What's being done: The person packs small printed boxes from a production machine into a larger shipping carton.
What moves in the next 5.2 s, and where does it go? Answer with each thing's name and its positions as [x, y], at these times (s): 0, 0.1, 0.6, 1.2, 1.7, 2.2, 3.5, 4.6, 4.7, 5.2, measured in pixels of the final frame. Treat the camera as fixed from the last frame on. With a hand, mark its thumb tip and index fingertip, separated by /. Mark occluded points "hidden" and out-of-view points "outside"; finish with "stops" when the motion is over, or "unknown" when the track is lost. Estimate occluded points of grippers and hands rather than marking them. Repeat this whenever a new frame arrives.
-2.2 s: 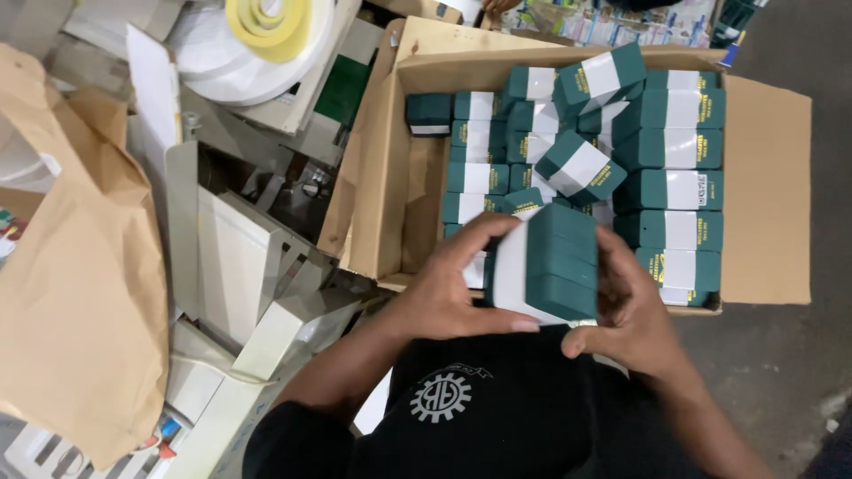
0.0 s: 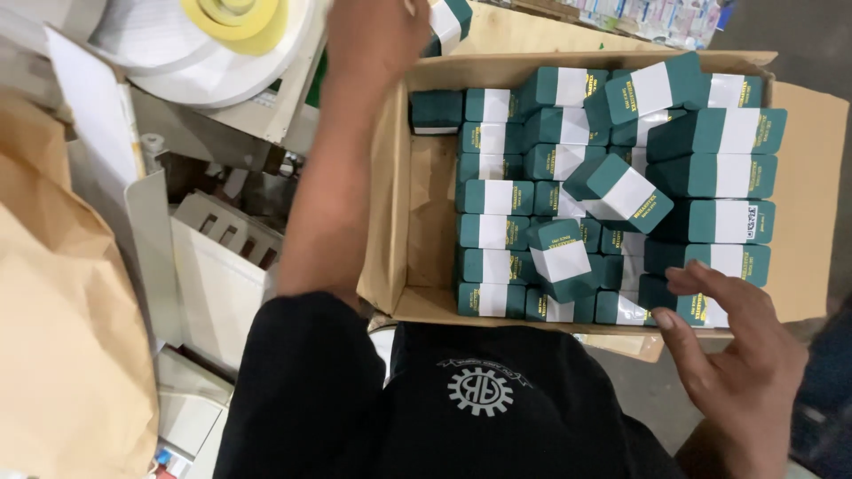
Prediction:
green bundle with white paper band: [437, 110] [437, 110] [448, 115] [463, 121] [518, 187] [530, 183] [435, 101] [428, 115] [426, 109] [434, 108]
left hand: outside/[410, 3] [449, 65]/[450, 51] [441, 118]/[444, 90] [439, 144]/[434, 104] [493, 174]/[492, 168] [487, 184]/[482, 143] [404, 156]/[390, 116] stops
right hand: [655, 310]/[694, 262] [666, 319]/[710, 269] [690, 361]/[722, 320] [689, 364]/[708, 316] [572, 297]/[623, 174] [553, 204]/[536, 135] [453, 128]/[441, 71] [448, 120]/[428, 88] [452, 127]/[426, 83] [445, 131]/[427, 78]

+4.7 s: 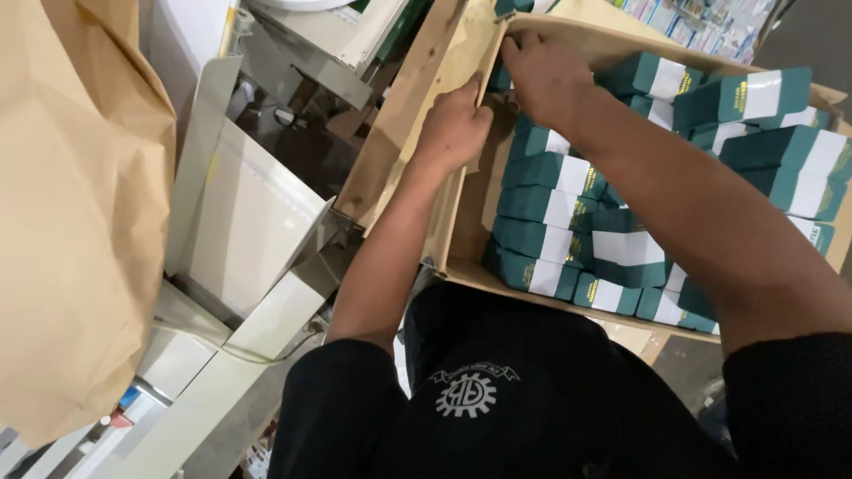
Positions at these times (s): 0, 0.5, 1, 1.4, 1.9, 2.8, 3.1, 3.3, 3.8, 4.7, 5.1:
green bundle with white paper band: [503, 72] [523, 69] [499, 78] [505, 77] [500, 97] [504, 77] [501, 75] [499, 74] [503, 75] [513, 77] [513, 77]
green bundle with white paper band: [752, 97] [752, 97] [752, 97] [752, 97] [752, 97] [752, 97] [752, 97] [752, 97] [752, 97] [731, 108] [735, 108]
left hand: [482, 112]/[479, 74] [482, 109]/[483, 69] [478, 111]/[474, 72] [483, 111]/[478, 72] [481, 117]/[480, 83] [485, 112]/[475, 109] [493, 114]/[479, 107] [494, 112]/[478, 111] [490, 115]/[480, 110] [489, 114]/[474, 89] [484, 128]/[481, 98]
right hand: [523, 97]/[512, 44] [525, 97]/[527, 35] [508, 89]/[499, 39] [510, 105]/[515, 58] [500, 102]/[506, 59] [505, 105]/[523, 77] [508, 94]/[515, 73] [497, 99]/[510, 81] [496, 92]/[495, 76] [732, 136]/[744, 53] [742, 135]/[748, 70]

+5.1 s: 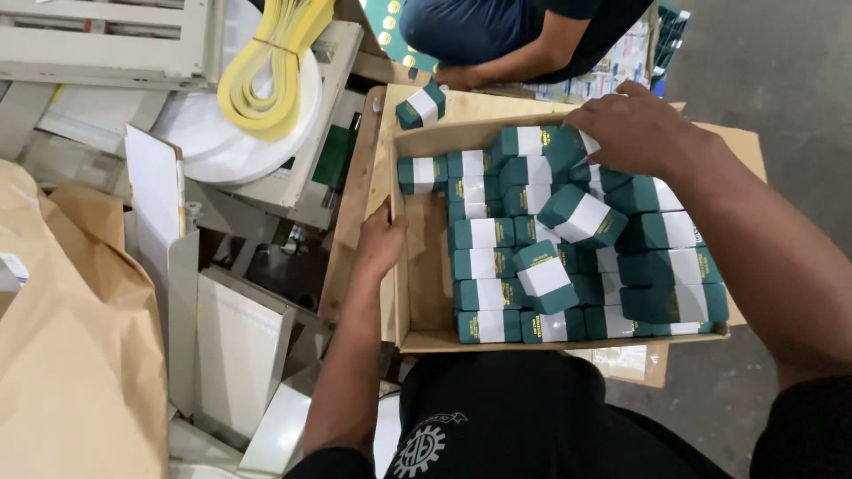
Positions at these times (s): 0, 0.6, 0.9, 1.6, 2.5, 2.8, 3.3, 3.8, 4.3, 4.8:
green bundle with white paper band: [583, 144] [471, 155] [430, 166] [420, 187] [421, 193] [428, 197] [426, 204] [413, 196] [421, 195] [432, 196]
left hand: [402, 217]/[397, 195] [399, 217]/[397, 195] [399, 215]/[392, 195] [398, 217]/[394, 197] [399, 220]/[399, 203] [402, 222]/[402, 200] [391, 222]/[399, 206] [396, 218]/[396, 204] [398, 221]/[400, 212] [399, 220]/[399, 213]
right hand: [597, 161]/[577, 116] [477, 177]/[466, 117] [437, 183]/[428, 133] [431, 207]/[417, 166] [433, 209]/[427, 173] [436, 210]/[437, 189] [439, 219]/[442, 199] [428, 221]/[415, 182] [427, 213]/[420, 177] [453, 203]/[454, 188]

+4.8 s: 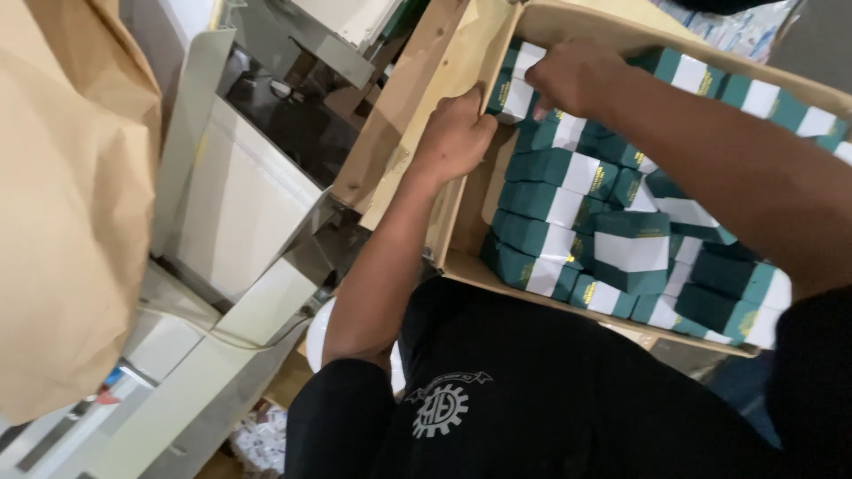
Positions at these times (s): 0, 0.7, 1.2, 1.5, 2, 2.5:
left hand: [487, 115]/[485, 106] [483, 117]/[487, 93] [480, 114]/[480, 94] [482, 115]/[478, 86] [483, 115]/[483, 102] [500, 123]/[478, 105]
right hand: [537, 116]/[543, 97] [525, 88]/[565, 90] [517, 111]/[546, 94] [506, 106]/[540, 96] [535, 84]/[566, 77] [732, 213]/[769, 161]

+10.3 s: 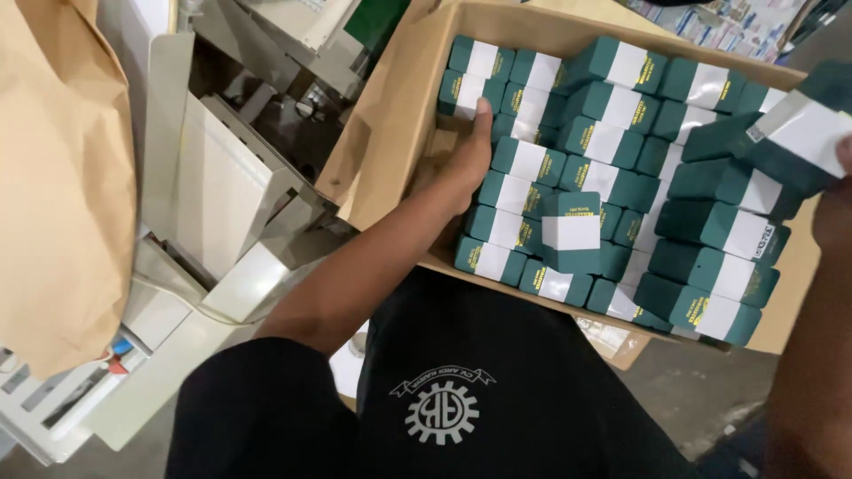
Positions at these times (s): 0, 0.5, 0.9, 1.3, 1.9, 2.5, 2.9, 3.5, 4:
green bundle with white paper band: hidden [567, 79] [500, 97] [496, 98] [477, 122] [480, 129] [481, 129] [468, 121] [468, 121]
left hand: [486, 106]/[494, 123] [432, 149]/[416, 112] [427, 144]/[422, 113] [424, 143]/[419, 112] [427, 146]/[419, 116] [427, 143]/[411, 110] [424, 145]/[412, 112] [481, 132]/[480, 135] [474, 142]/[474, 133]

